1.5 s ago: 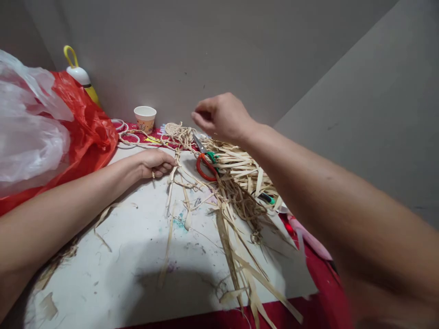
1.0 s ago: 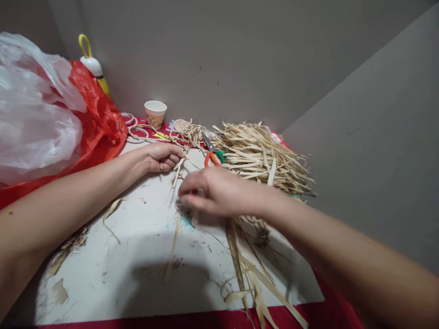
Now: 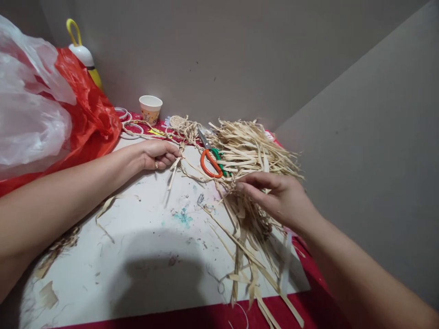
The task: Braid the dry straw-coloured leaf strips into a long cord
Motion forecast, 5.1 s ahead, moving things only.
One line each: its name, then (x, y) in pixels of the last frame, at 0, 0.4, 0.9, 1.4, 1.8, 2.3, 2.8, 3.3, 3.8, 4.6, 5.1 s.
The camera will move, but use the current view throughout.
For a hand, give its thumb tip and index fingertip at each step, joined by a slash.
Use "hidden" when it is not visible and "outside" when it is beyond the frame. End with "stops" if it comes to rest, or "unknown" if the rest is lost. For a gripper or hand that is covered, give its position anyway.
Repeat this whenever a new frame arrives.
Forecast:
dry straw-coloured leaf strip: (240, 224) (238, 226) (246, 212) (257, 187) (217, 191) (205, 194) (206, 190) (204, 195) (200, 195) (195, 191) (190, 192)
left hand: (182, 158)/(172, 152) (183, 159)/(174, 152) (183, 159)/(173, 152) (181, 159)/(173, 154) (182, 159)/(172, 153) (180, 160)/(177, 159) (181, 160)/(178, 159) (181, 160)/(184, 164) (181, 160)/(179, 160) stops
right hand: (239, 187)/(235, 189) (222, 194)/(227, 199) (249, 184)/(248, 183) (259, 147)/(255, 147) (193, 161)/(199, 169) (189, 166)/(190, 173) (191, 158)/(193, 166) (192, 162)/(194, 169) (189, 171)/(190, 178) (186, 164)/(192, 172) (184, 163)/(185, 169)

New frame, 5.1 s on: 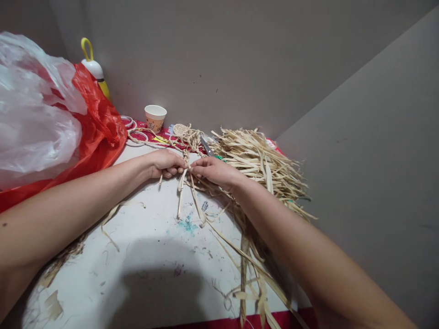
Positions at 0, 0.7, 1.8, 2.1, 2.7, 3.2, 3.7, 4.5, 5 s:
dry straw-coloured leaf strip: (195, 199) (187, 198) (198, 199) (207, 201) (214, 192) (208, 198) stops
left hand: (188, 169)/(185, 168) (189, 169)/(185, 170) (189, 171)/(187, 172) (189, 169)/(188, 171) (189, 170)/(187, 172) (189, 171)/(187, 172) (190, 170)/(187, 171) (188, 168)/(184, 172) (196, 189)/(195, 192)
right hand: (189, 171)/(190, 176) (187, 169)/(188, 174) (188, 172)/(190, 175) (188, 171)/(193, 174) (192, 163)/(190, 175) (188, 169)/(193, 175) (188, 169)/(192, 174) (187, 170)/(194, 172) (191, 171)/(203, 171)

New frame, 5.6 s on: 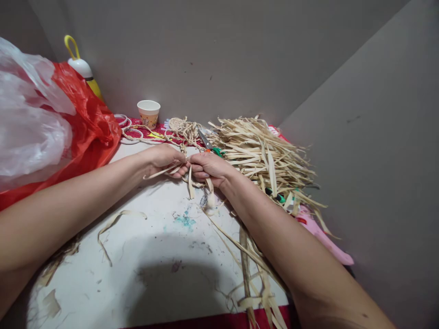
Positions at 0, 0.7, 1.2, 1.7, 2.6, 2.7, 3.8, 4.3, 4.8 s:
dry straw-coloured leaf strip: (210, 190) (211, 191) (216, 193) (202, 195) (191, 204) (189, 205) (176, 191) stops
dry straw-coloured leaf strip: (272, 173) (272, 173) (272, 173) (272, 173) (272, 173) (272, 173) (272, 173) (273, 169) (292, 152)
left hand: (187, 165)/(190, 166) (185, 163)/(186, 165) (186, 162)/(179, 163) (186, 165)/(185, 169) (185, 166)/(179, 165) (186, 165)/(179, 164) stops
right hand: (187, 163)/(191, 165) (185, 161)/(188, 166) (188, 166)/(191, 168) (187, 164)/(189, 166) (182, 167)/(183, 175) (180, 170)/(183, 178) (302, 29)/(296, 50) (271, 147)/(273, 153) (284, 135)/(290, 135)

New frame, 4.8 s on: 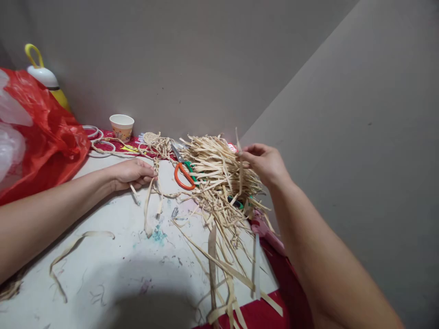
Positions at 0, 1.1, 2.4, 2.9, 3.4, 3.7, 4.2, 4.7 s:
dry straw-coloured leaf strip: (241, 168) (178, 211) (167, 219) (172, 212) (175, 212) (172, 212) (187, 203) (169, 206)
right hand: (237, 154)/(240, 154) (162, 187)/(165, 184) (158, 181)/(164, 185) (155, 182)/(163, 181) (156, 184)/(161, 182) (155, 185)/(164, 184) (157, 184)/(161, 186) (154, 181)/(156, 186)

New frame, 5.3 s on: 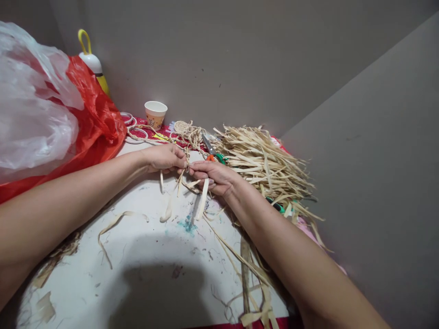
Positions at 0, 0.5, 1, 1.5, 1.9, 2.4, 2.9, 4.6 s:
dry straw-coloured leaf strip: (170, 199) (175, 199) (170, 199) (177, 191) (161, 179) (172, 177) (175, 181) hidden
dry straw-coloured leaf strip: (203, 197) (187, 197) (190, 200) (190, 196) (195, 197) (195, 201) (218, 205) (161, 194)
left hand: (190, 170)/(188, 172) (191, 172)/(191, 176) (195, 179)/(197, 181) (190, 158)/(188, 160) (197, 171)/(194, 171) (197, 166)/(190, 170) (192, 168)/(188, 170) (199, 167)/(193, 168)
right hand: (188, 167)/(192, 171) (187, 170)/(192, 172) (189, 170)/(200, 173) (192, 168)/(197, 169) (192, 167)/(202, 170) (191, 168)/(196, 172) (195, 173)/(196, 176) unknown

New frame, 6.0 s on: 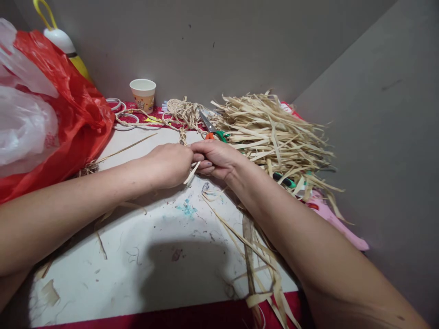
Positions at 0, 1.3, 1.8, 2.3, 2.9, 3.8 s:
dry straw-coloured leaf strip: (192, 173) (134, 172) (134, 172) (139, 176) (143, 178) (140, 174)
left hand: (186, 170)/(184, 167) (188, 152)/(186, 155) (188, 153)/(179, 152) (189, 153)/(179, 152) (187, 153)/(175, 148) (187, 148)/(176, 143)
right hand: (186, 153)/(199, 152) (187, 153)/(189, 155) (185, 155)/(188, 159) (189, 156)/(199, 159) (181, 165)/(183, 173) (198, 132)/(197, 141)

